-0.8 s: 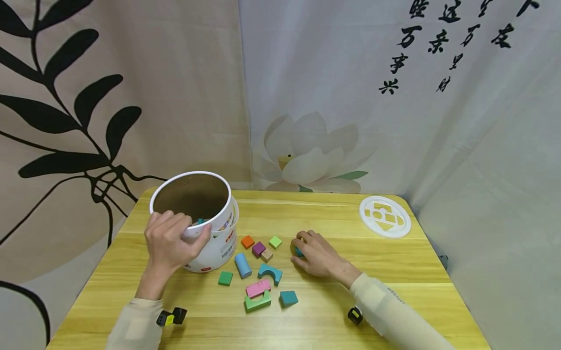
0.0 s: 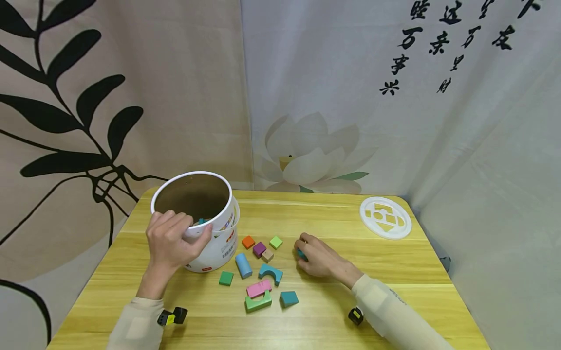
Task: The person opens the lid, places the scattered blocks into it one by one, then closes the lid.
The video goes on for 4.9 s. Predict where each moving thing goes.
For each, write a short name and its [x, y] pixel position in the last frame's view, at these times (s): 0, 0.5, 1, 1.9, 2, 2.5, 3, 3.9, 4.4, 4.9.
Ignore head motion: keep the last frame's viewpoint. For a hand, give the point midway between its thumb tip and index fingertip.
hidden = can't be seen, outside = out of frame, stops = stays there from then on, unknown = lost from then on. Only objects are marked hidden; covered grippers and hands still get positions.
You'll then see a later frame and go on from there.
small teal block: [302, 254] [299, 246] [289, 230] [257, 198] [252, 196] [227, 189] [200, 190] hidden hidden hidden
right hand: [293, 255] [290, 247] [280, 231] [247, 200] [242, 197] [216, 191] [192, 193] [220, 195] [262, 222] [269, 241]

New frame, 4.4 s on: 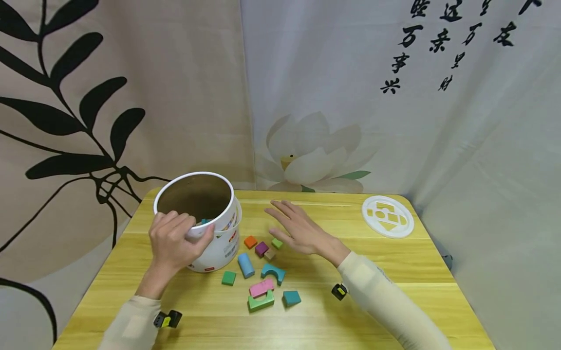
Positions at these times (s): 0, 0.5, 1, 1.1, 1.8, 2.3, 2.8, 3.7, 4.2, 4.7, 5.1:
small lime green block: [277, 243] [277, 243] [277, 246] [277, 246] [285, 247] [289, 231] [274, 208] [222, 186] [204, 189] hidden hidden
right hand: [265, 221] [271, 240] [271, 247] [272, 248] [280, 247] [281, 233] [267, 209] [216, 187] [196, 191] [191, 192] [198, 191]

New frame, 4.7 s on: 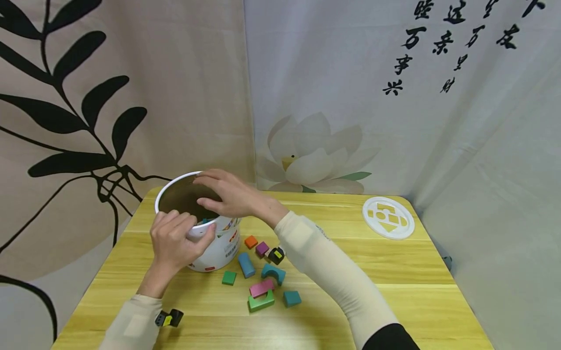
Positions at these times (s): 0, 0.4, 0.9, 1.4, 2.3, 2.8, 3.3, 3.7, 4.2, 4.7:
purple cube block: [262, 249] [262, 249] [262, 249] [262, 249] [260, 250] [260, 249] [266, 244] [274, 234] [274, 210] [252, 192]
right hand: [193, 192] [200, 191] [236, 203] [257, 231] [252, 253] [254, 253] [259, 246] [266, 238] [265, 214] [243, 197]

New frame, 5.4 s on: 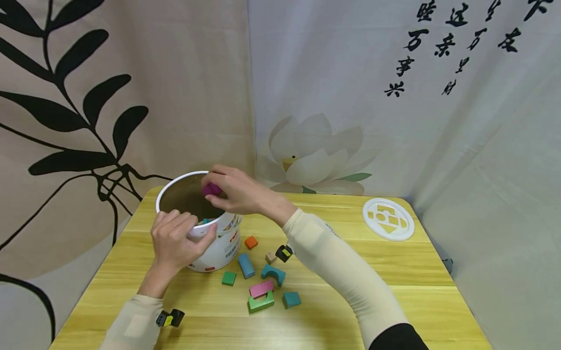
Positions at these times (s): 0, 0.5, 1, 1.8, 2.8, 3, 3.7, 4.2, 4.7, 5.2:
purple cube block: [211, 190] [201, 194] hidden hidden hidden hidden hidden hidden hidden hidden
natural wood cube block: [271, 257] [271, 257] [271, 257] [271, 257] [272, 253] [272, 253] [275, 252] [282, 244] [278, 220] [256, 198]
right hand: [203, 193] [191, 196] [188, 196] [226, 204] [261, 248] [262, 252] [270, 255] [275, 247] [271, 223] [251, 200]

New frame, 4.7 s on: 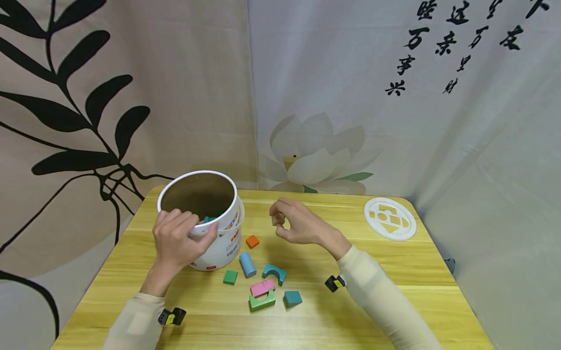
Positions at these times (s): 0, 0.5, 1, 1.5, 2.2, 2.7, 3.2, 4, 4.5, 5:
natural wood cube block: [279, 220] [257, 197] [228, 187] [203, 188] [209, 203] [212, 215] stops
right hand: [271, 222] [251, 199] [222, 189] [197, 189] [191, 193] [210, 194] [257, 211] [247, 239] [243, 246] [251, 246]

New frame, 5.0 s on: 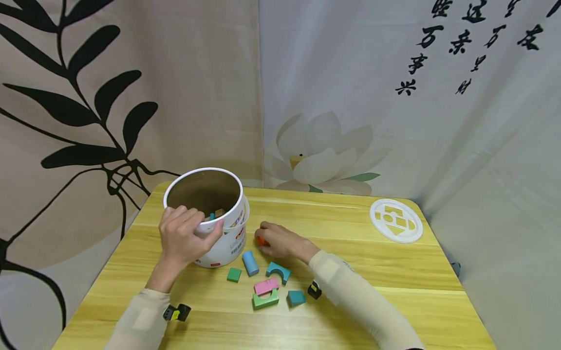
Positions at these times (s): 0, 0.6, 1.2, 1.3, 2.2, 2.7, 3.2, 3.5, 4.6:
orange block: [261, 241] [275, 235] [281, 213] [278, 209] [226, 183] [210, 186] hidden hidden hidden
right hand: [255, 244] [268, 239] [273, 218] [270, 214] [221, 188] [205, 189] [198, 188] [201, 186] [254, 219]

